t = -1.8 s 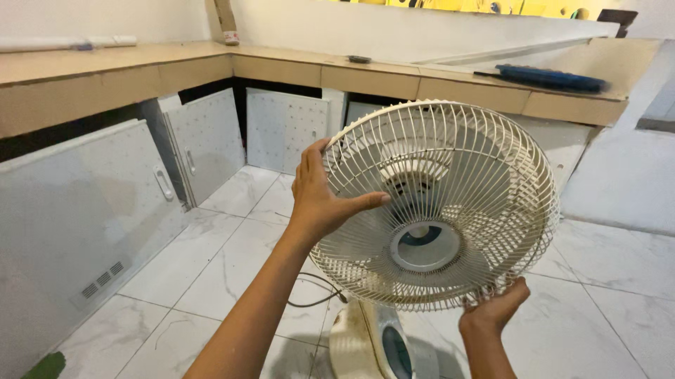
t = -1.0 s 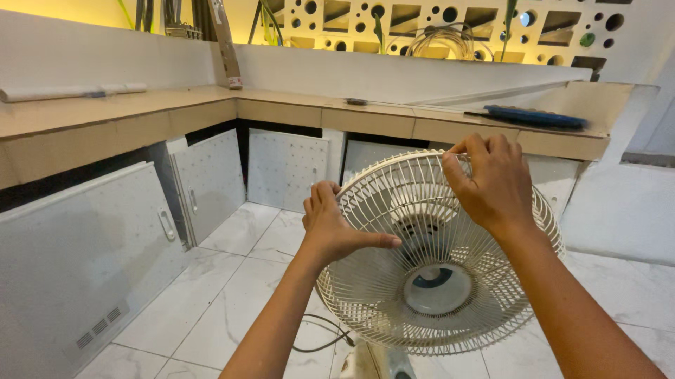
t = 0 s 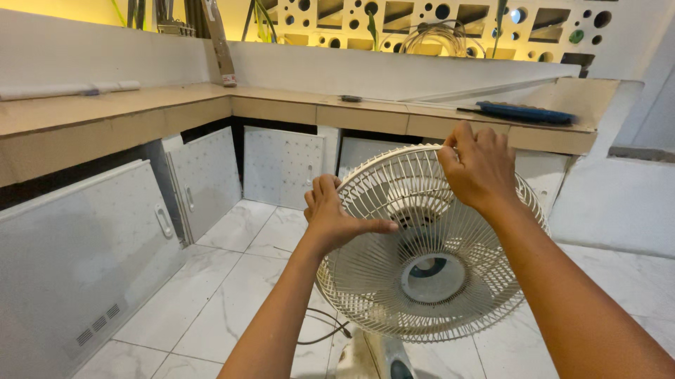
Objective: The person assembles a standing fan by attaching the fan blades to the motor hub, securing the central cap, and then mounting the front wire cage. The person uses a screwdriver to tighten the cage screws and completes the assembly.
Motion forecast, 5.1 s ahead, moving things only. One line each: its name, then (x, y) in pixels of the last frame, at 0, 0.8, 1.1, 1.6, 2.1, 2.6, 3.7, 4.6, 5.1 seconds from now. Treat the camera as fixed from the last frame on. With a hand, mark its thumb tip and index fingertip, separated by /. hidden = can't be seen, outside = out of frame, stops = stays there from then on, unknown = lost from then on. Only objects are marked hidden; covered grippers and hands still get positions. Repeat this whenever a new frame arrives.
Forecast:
left hand: (393, 232)/(340, 186) (459, 215)/(431, 141) (446, 222)/(429, 141) (446, 218)/(428, 143) (436, 228)/(429, 147) (443, 231)/(426, 160) (451, 220)/(433, 155) (452, 224)/(433, 160) (438, 223)/(419, 151)
right hand: (445, 150)/(453, 144) (456, 156)/(462, 147) (448, 163)/(465, 150) (558, 249)/(543, 243) (553, 285)/(551, 275) (551, 290)/(545, 275) (515, 316)/(482, 318) (511, 313)/(492, 320) (569, 256)/(540, 253)

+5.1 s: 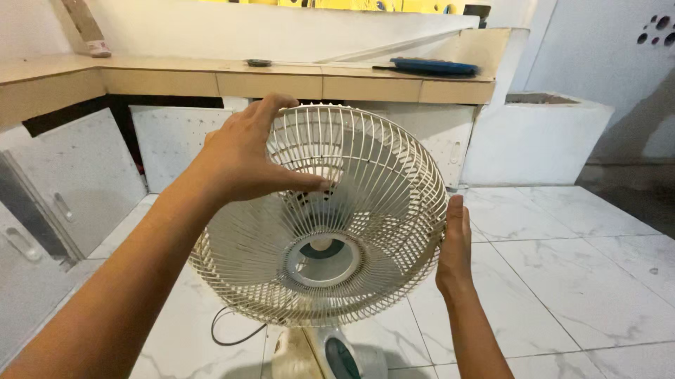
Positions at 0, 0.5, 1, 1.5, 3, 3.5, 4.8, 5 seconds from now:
white standing fan with wire cage: (321, 226) (316, 229) (306, 229) (301, 228) (289, 228) (294, 232) (283, 241) (279, 237)
left hand: (320, 190)/(290, 106) (314, 194)/(292, 109) (333, 192)/(281, 107) (339, 194)/(276, 101) (230, 223)/(211, 173) (230, 253)/(191, 184) (223, 285)/(204, 247) (207, 285)/(198, 249)
right hand: (461, 202)/(439, 202) (455, 202)/(436, 207) (373, 153)/(401, 134) (344, 128)/(366, 111) (211, 160)/(227, 136) (239, 149)/(260, 136) (213, 273)/(173, 198) (212, 283)/(174, 206)

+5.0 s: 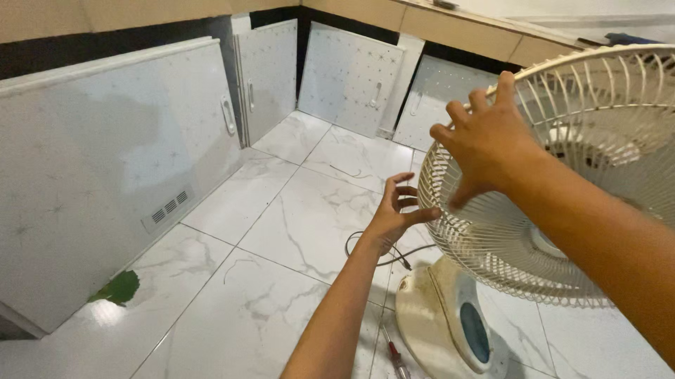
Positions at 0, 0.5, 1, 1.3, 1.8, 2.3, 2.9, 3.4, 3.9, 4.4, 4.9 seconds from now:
white standing fan with wire cage: (548, 195) (542, 191) (554, 188) (567, 188) (581, 187) (572, 195) (568, 204) (573, 199) (559, 193) (552, 192) (573, 189)
left hand: (436, 214)/(413, 176) (438, 214)/(433, 184) (451, 223)/(450, 197) (458, 220)/(453, 195) (434, 203)/(445, 196) (462, 259)/(447, 202) (480, 260)/(464, 203) (442, 231)/(432, 192) (420, 222)/(422, 212) (415, 227)/(413, 212) (437, 179)/(425, 174)
right hand: (460, 214)/(442, 128) (466, 232)/(435, 149) (486, 239)/(447, 167) (494, 236)/(453, 171) (499, 252)/(603, 282) (498, 273)/(460, 242) (479, 269)/(468, 254) (617, 322)/(562, 309) (656, 315)/(621, 281) (634, 309)/(601, 279) (517, 285)/(497, 246)

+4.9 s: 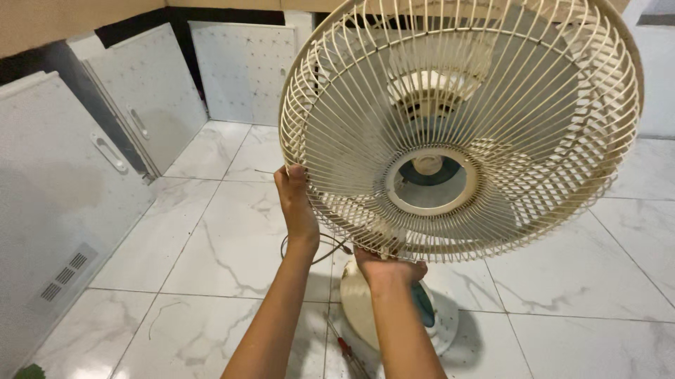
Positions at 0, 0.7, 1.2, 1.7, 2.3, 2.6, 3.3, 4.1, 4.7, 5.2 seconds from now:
white standing fan with wire cage: (443, 142) (439, 146) (410, 209) (406, 227) (401, 247) (411, 205) (453, 126) (443, 136) (442, 132) (439, 128)
screwdriver with red and clear handle: (348, 353) (348, 353) (346, 344) (340, 357) (337, 286) (344, 262) (354, 273) (376, 279) (379, 283) (382, 282)
left hand: (293, 170)/(297, 164) (322, 198)/(302, 170) (349, 245)/(333, 224) unknown
right hand: (421, 253)/(398, 217) (346, 298)/(351, 290) (345, 358)/(348, 341) outside/(343, 362) (318, 322)/(328, 298) (320, 297)/(331, 273) (342, 311)/(357, 291) (359, 322)/(369, 289) (361, 321)/(372, 290) (366, 323)/(376, 292)

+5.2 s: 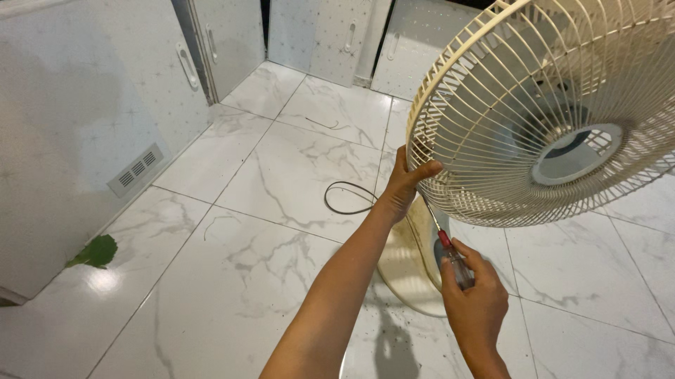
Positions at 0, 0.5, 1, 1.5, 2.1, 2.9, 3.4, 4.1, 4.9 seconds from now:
white standing fan with wire cage: (543, 121) (542, 128) (545, 127) (550, 125) (554, 124) (552, 124) (530, 117) (518, 123) (558, 120)
screwdriver with red and clear handle: (445, 240) (451, 228) (466, 215) (456, 248) (457, 245) (468, 253) (486, 252) (526, 258) (564, 175)
left hand: (439, 168)/(420, 145) (435, 165)/(421, 147) (438, 169)/(422, 150) (435, 179)/(416, 145) (442, 189)/(431, 159) (427, 177)/(423, 161) (448, 189)/(429, 174) (425, 173)/(410, 167) (460, 190)/(429, 131)
right hand: (444, 264)/(454, 243) (453, 248)/(461, 230) (474, 231)/(480, 217) (460, 271)/(471, 256) (454, 265)/(466, 247) (464, 278)/(477, 260) (482, 275)/(493, 260) (545, 271)/(545, 257) (548, 183)/(581, 136)

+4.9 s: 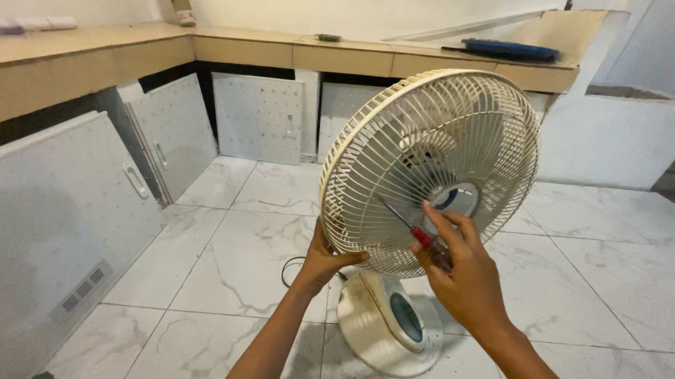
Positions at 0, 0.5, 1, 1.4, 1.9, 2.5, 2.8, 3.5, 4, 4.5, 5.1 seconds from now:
white standing fan with wire cage: (427, 184) (426, 189) (428, 183) (432, 185) (431, 185) (433, 177) (435, 179) (437, 180) (435, 178) (439, 189) (435, 195)
screwdriver with red and clear handle: (421, 236) (389, 276) (406, 294) (406, 289) (380, 292) (399, 220) (391, 215) (433, 183) (526, 160) (523, 152) (485, 126)
left hand: (366, 257)/(337, 208) (370, 269)/(339, 208) (374, 273)/(355, 209) (371, 270)/(355, 210) (357, 267)/(348, 210) (370, 205)/(343, 150) (369, 208)/(346, 155) (350, 189)/(316, 134) (380, 160)/(357, 73) (422, 167)/(400, 81) (428, 169)/(421, 93)
right hand: (410, 245)/(425, 202) (382, 290)/(402, 276) (412, 310)/(420, 301) (413, 300)/(417, 304) (382, 302)/(387, 300) (408, 232)/(404, 230) (398, 221)/(392, 223) (434, 202)/(433, 195) (526, 185)/(546, 151) (516, 174)/(538, 147) (479, 150)/(495, 129)

